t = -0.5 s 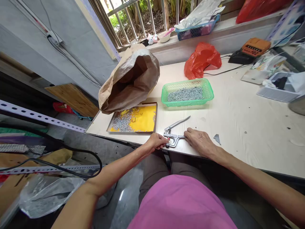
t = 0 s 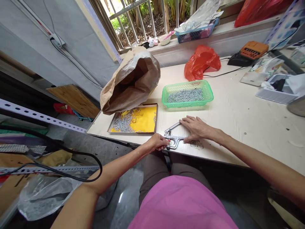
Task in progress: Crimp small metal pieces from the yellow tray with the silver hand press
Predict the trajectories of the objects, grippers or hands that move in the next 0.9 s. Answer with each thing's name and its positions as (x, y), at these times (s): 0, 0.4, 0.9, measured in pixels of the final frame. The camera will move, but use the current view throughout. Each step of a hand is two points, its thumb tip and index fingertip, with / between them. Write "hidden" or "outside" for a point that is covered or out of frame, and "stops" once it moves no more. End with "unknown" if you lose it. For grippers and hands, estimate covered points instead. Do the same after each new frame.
left hand: (174, 143)/(166, 147) (170, 142)/(166, 145) (179, 137)/(178, 131)
right hand: (185, 141)/(180, 121) (184, 139)/(184, 130) (184, 138)/(185, 131)

